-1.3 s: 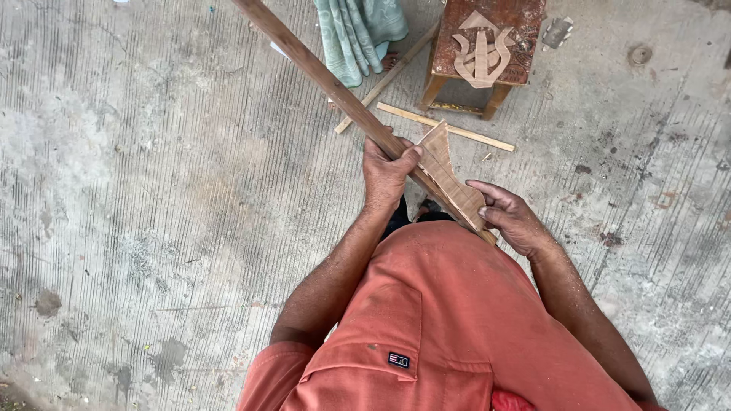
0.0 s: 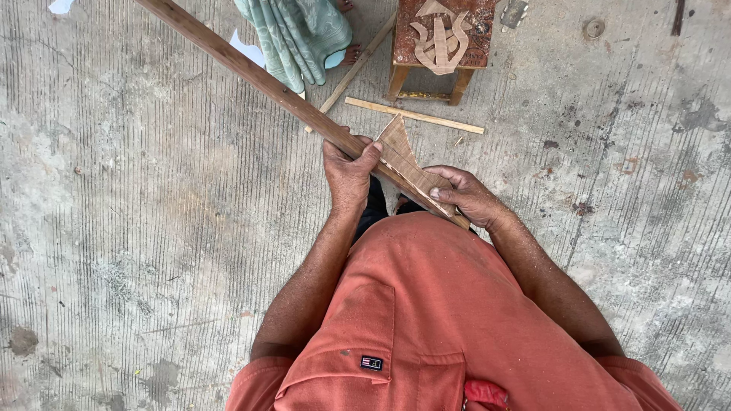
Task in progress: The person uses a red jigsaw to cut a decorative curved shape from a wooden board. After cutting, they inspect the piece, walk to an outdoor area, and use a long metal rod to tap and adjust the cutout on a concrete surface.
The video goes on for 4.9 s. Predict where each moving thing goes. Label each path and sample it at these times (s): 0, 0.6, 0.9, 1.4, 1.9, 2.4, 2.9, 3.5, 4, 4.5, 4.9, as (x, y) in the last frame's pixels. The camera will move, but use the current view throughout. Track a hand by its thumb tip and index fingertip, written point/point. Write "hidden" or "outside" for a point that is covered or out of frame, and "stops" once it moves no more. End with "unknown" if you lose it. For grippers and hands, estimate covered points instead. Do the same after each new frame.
long wooden pole: (278, 94) (279, 95) (278, 96) (276, 95) (285, 97) (298, 83) (281, 57) (284, 60) (299, 77) (303, 77) (297, 67)
curved triangular plywood piece: (411, 167) (409, 167) (409, 167) (410, 167) (411, 167) (415, 153) (410, 145) (415, 154) (416, 150) (416, 153) (418, 160)
left hand: (376, 146)/(349, 130) (375, 147)/(347, 131) (375, 149)/(348, 132) (376, 147)/(348, 132) (378, 145)/(349, 131) (374, 128)/(350, 111) (364, 116)/(343, 95) (375, 129)/(349, 102) stops
right hand: (430, 192)/(422, 172) (429, 194)/(421, 175) (430, 195)/(422, 175) (430, 194)/(422, 175) (434, 186)/(426, 177) (441, 172)/(427, 165) (443, 163)/(430, 154) (433, 177)/(421, 163) (439, 165)/(425, 158) (438, 172)/(424, 164) (422, 160)/(413, 161)

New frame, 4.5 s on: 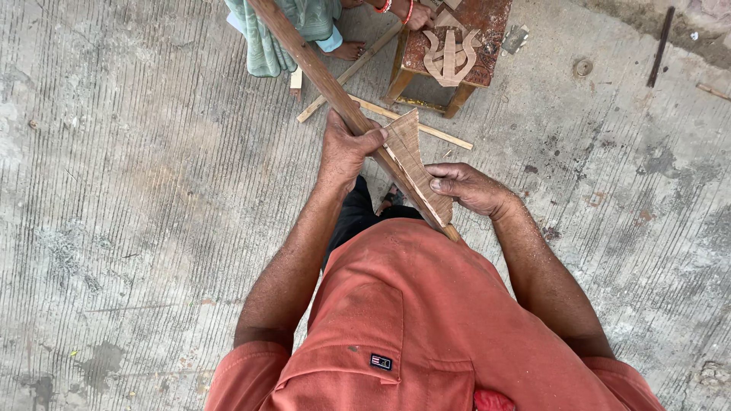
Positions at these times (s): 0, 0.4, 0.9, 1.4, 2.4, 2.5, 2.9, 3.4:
long wooden pole: (315, 71) (312, 60) (292, 50) (289, 47) (274, 57) (288, 72) (320, 104) (331, 106)
curved triangular plywood piece: (415, 163) (417, 170) (407, 169) (406, 169) (407, 149) (412, 150) (423, 169) (482, 127)
left hand: (382, 131)/(358, 106) (385, 132)/(361, 106) (378, 138)/(353, 109) (376, 138)/(352, 110) (372, 134)/(349, 104) (372, 132)/(355, 111) (381, 151)/(374, 142) (367, 129)/(363, 123)
right hand: (433, 185)/(419, 174) (420, 171)/(409, 170) (402, 175)/(388, 170) (403, 174)/(390, 171) (402, 166)/(398, 153) (405, 166)/(403, 153) (415, 177)/(412, 175) (480, 108)/(468, 114)

